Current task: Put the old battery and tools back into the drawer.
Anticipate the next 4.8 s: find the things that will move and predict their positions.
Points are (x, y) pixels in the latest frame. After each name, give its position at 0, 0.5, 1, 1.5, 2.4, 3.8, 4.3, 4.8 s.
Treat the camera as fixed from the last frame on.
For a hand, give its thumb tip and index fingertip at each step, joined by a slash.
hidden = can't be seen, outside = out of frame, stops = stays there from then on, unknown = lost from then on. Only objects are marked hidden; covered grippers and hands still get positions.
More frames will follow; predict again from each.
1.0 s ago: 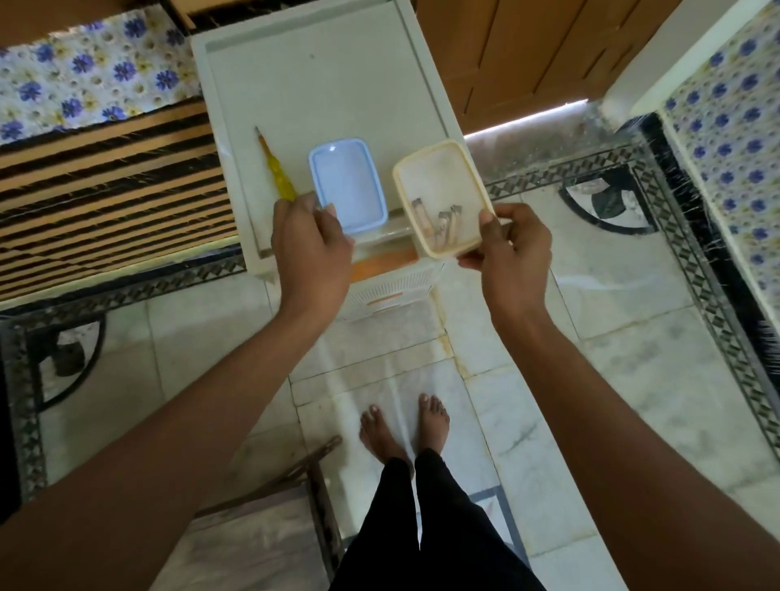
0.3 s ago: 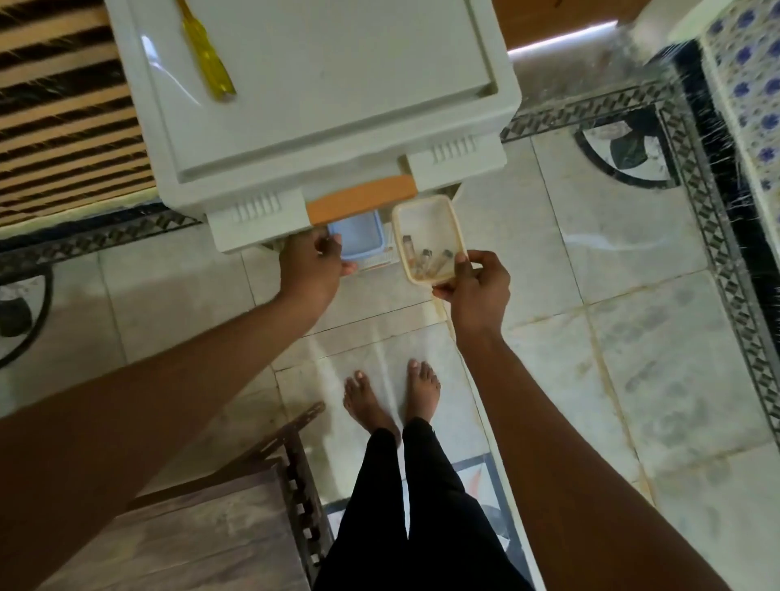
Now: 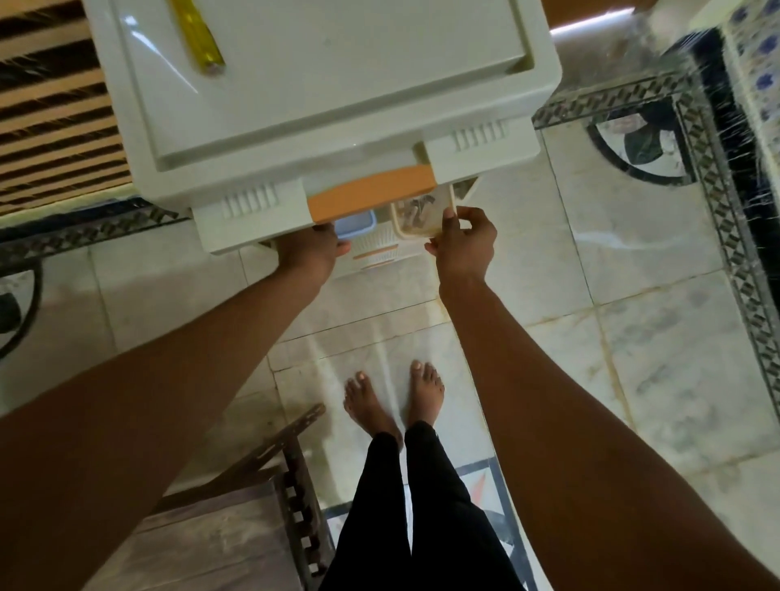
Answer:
yellow tester screwdriver: (191, 24) (191, 24) (191, 24) (191, 24) (314, 332) hidden hidden hidden
white ribbed drawer flap with orange handle: (369, 188) (369, 188) (369, 188) (369, 188) (369, 188) (369, 188) (356, 205) (394, 251)
right hand: (456, 211)/(451, 214) (431, 192)/(451, 194) (431, 228)/(436, 228) (381, 133)/(394, 100) (406, 152)/(385, 91) (406, 180)/(390, 134) (379, 243)/(385, 214) (406, 380)/(411, 340)

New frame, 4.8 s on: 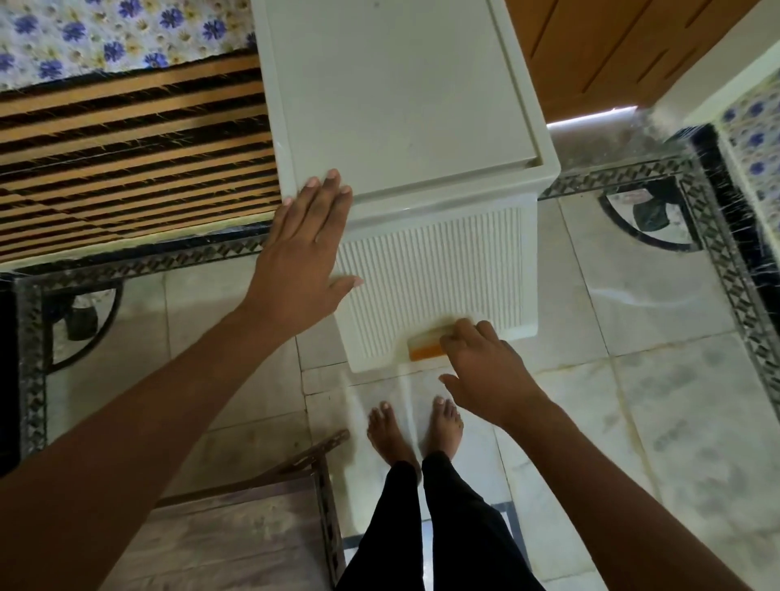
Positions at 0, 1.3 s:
white ribbed drawer flap with orange handle: (436, 280) (419, 237)
left hand: (357, 273)/(339, 185) (324, 237)/(333, 186)
right hand: (442, 377)/(447, 348) (421, 256)/(456, 248)

